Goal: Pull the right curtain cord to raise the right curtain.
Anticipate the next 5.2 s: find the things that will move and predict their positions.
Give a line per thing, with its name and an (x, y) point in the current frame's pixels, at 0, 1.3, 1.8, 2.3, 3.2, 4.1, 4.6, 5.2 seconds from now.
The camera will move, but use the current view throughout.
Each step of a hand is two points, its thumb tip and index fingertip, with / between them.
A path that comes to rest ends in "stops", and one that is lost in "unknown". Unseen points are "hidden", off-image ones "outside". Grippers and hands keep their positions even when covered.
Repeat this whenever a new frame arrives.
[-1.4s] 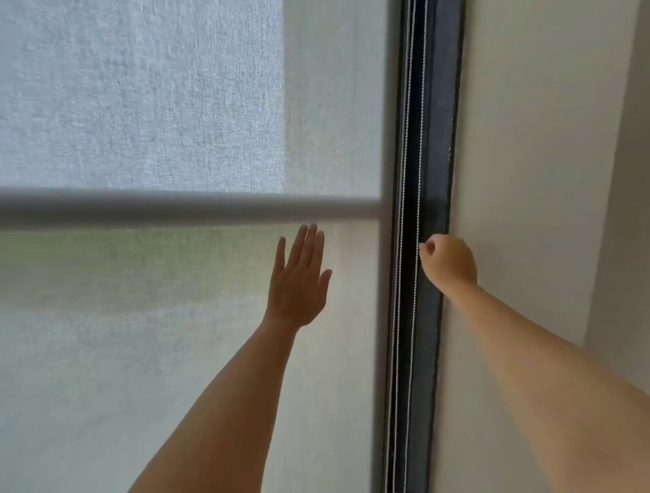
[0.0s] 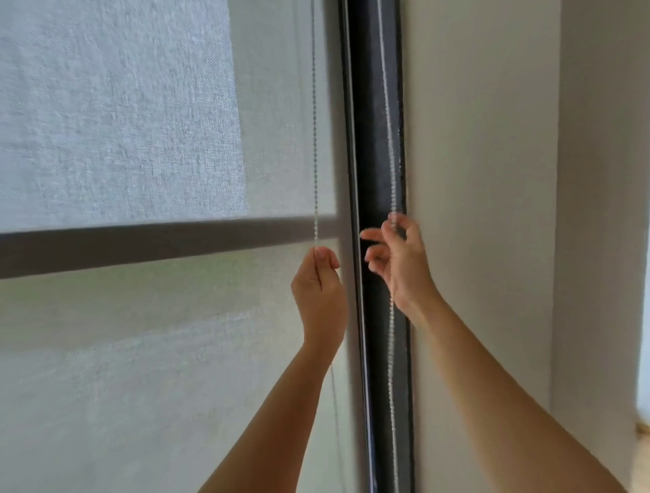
white beaded cord loop: (393, 203) (407, 306) hidden hidden (399, 282) (391, 332) (360, 229) (372, 262)
gray fabric roller blind: (173, 244) (173, 244) (173, 244) (173, 244) (161, 296) (173, 305) (168, 289) (151, 292)
left hand: (319, 253)/(341, 268) (401, 333)/(419, 356) unknown
right hand: (384, 223)/(381, 219) (408, 432)/(400, 439) unknown

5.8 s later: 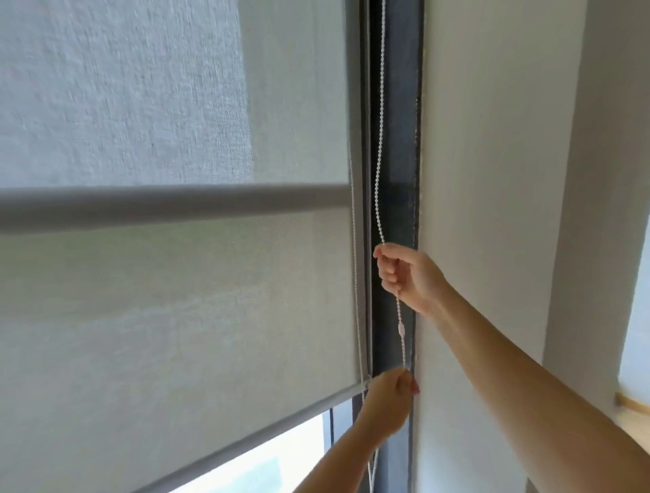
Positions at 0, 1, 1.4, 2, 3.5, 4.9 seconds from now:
white beaded cord loop: (382, 236) (406, 236) (400, 226) (399, 238) (392, 194) (404, 232)
gray fabric roller blind: (178, 224) (177, 222) (185, 217) (197, 204) (177, 158) (177, 109)
left hand: (402, 379)/(417, 397) (395, 285)/(414, 303) (388, 293)/(406, 312) (401, 429)/(412, 442) (382, 216)/(403, 223) (392, 368)/(407, 380)
right hand: (379, 250)/(376, 255) (380, 50)/(402, 33) (416, 63)/(395, 60) (395, 254)/(387, 261) (405, 48)/(391, 44) (402, 249)/(393, 253)

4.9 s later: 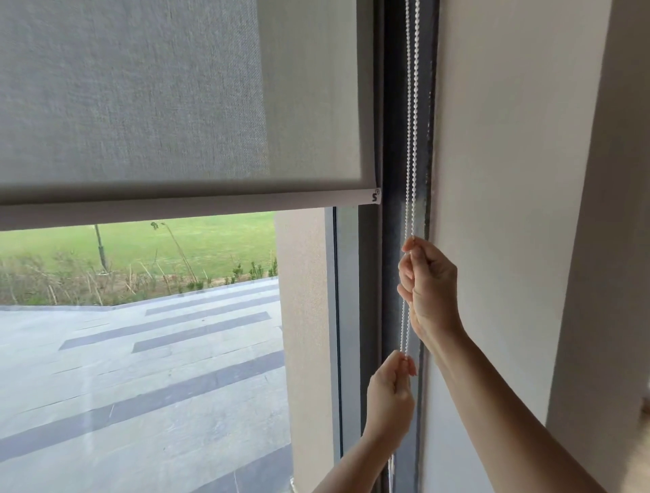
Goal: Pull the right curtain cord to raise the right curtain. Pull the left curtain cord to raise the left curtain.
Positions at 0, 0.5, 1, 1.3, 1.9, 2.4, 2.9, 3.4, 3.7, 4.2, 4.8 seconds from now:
white beaded cord loop: (412, 229) (416, 240) (413, 246) (413, 246) hidden hidden hidden hidden hidden hidden hidden
left hand: (397, 365)/(411, 378) (398, 377)/(417, 388) (368, 312)/(363, 285) (279, 256)/(282, 239) outside unknown
right hand: (408, 246)/(398, 250) (410, 259)/(399, 263) (404, 220)/(408, 207) (386, 183)/(393, 159) outside outside unknown

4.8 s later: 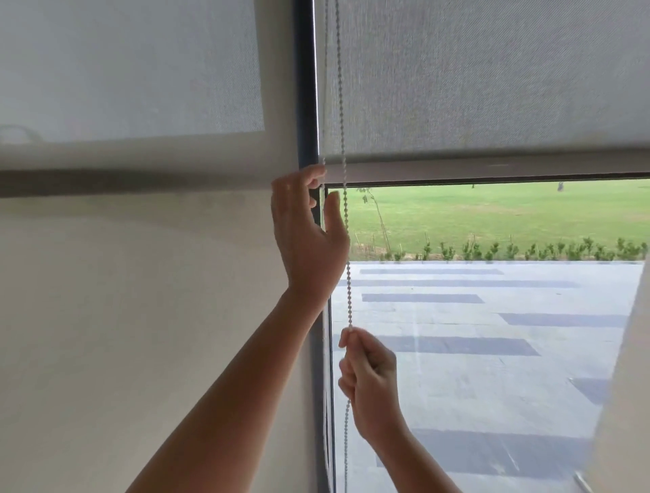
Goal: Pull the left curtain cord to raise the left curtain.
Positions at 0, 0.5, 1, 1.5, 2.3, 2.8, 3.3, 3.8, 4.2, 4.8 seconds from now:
white beaded cord loop: (349, 285) (301, 272) (283, 167) (322, 241) (340, 254) (302, 238) (325, 262) (328, 264) (314, 288) (302, 194)
gray fabric roller blind: (152, 239) (123, 244) (123, 244) (112, 243) (137, 241) (100, 248) (108, 247) (116, 237) (83, 227) (83, 227)
left hand: (327, 192)/(319, 172) (285, 170)/(305, 172) (287, 193)/(307, 199) (318, 264)/(337, 280) (346, 421)/(357, 441) (299, 267)/(322, 284) (326, 344)/(335, 364) (349, 474)/(371, 452) (313, 224)/(320, 199) (308, 213)/(328, 228)
right hand: (349, 336)/(341, 355) (325, 330)/(310, 349) (286, 15)/(262, 23) (318, 122)/(306, 129) (323, 322)/(312, 333) (270, 13)/(258, 23) (324, 121)/(307, 121) (327, 328)/(316, 344) (310, 371)/(301, 388) (293, 21)/(266, 11)

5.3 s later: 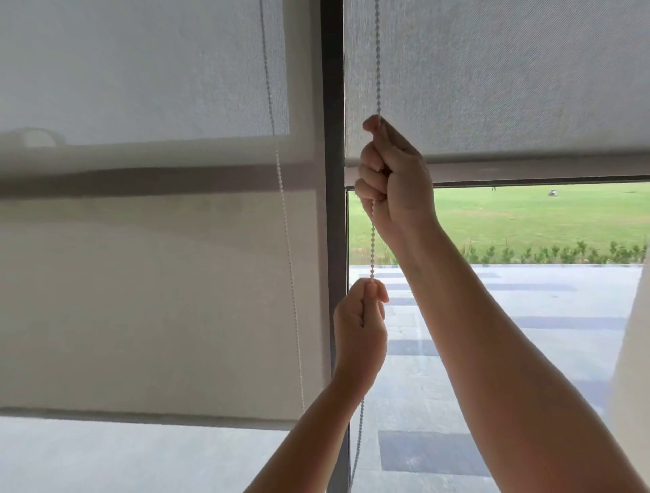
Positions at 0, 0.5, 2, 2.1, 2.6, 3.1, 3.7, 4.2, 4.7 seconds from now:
white beaded cord loop: (373, 249) (370, 309) (362, 239) (367, 244) (376, 263) (382, 255) (341, 238) (355, 242) (372, 254)
gray fabric roller blind: (162, 211) (181, 209) (175, 195) (179, 195) (179, 184) (180, 164) (171, 164) (170, 162) (173, 152)
left hand: (364, 284)/(383, 306) (364, 338)/(376, 357) (357, 275)/(372, 292) (361, 282)/(374, 298) (368, 353)/(381, 367) (386, 445)/(385, 478) (350, 257)/(364, 262) (352, 266)/(368, 283) (366, 325)/(374, 345)
right hand: (371, 135)/(361, 132) (364, 221)/(358, 226) (364, 56)/(380, 53) (371, 58)/(389, 60) (375, 147)/(369, 149) (373, 279)/(366, 285) (321, 128)/(319, 140) (370, 53)/(380, 43) (373, 90)/(364, 94)

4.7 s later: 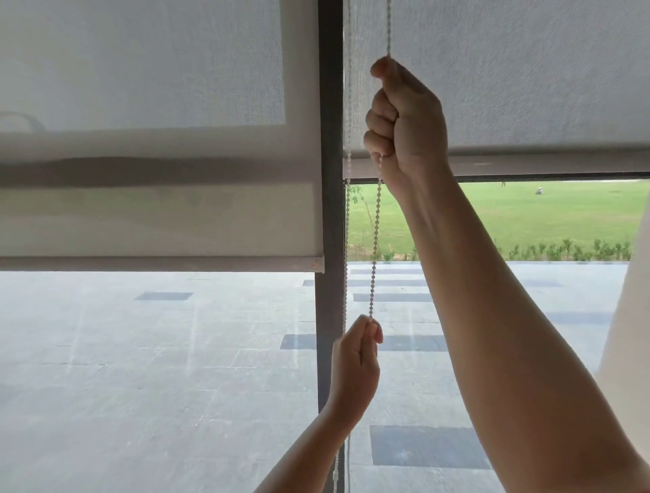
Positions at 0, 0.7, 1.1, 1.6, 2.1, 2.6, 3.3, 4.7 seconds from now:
white beaded cord loop: (375, 249) (384, 283) (385, 315) (391, 244) (367, 261) (351, 194) (390, 219) (420, 235)
gray fabric roller blind: (160, 135) (166, 122) (172, 118) (177, 117) (151, 100) (151, 100) (150, 79) (144, 54)
left hand: (365, 324)/(374, 344) (373, 390)/(377, 405) (372, 417)/(376, 432) (369, 435)/(372, 449) (390, 377)/(397, 394) (350, 219)/(372, 216) (377, 247)/(394, 264) (414, 302)/(434, 323)
right hand: (379, 73)/(370, 76) (389, 188)/(378, 193) (387, 229)/(378, 235) (386, 265)/(374, 272) (346, 202)/(344, 219) (336, 10)/(321, 24) outside (430, 39)/(401, 35)

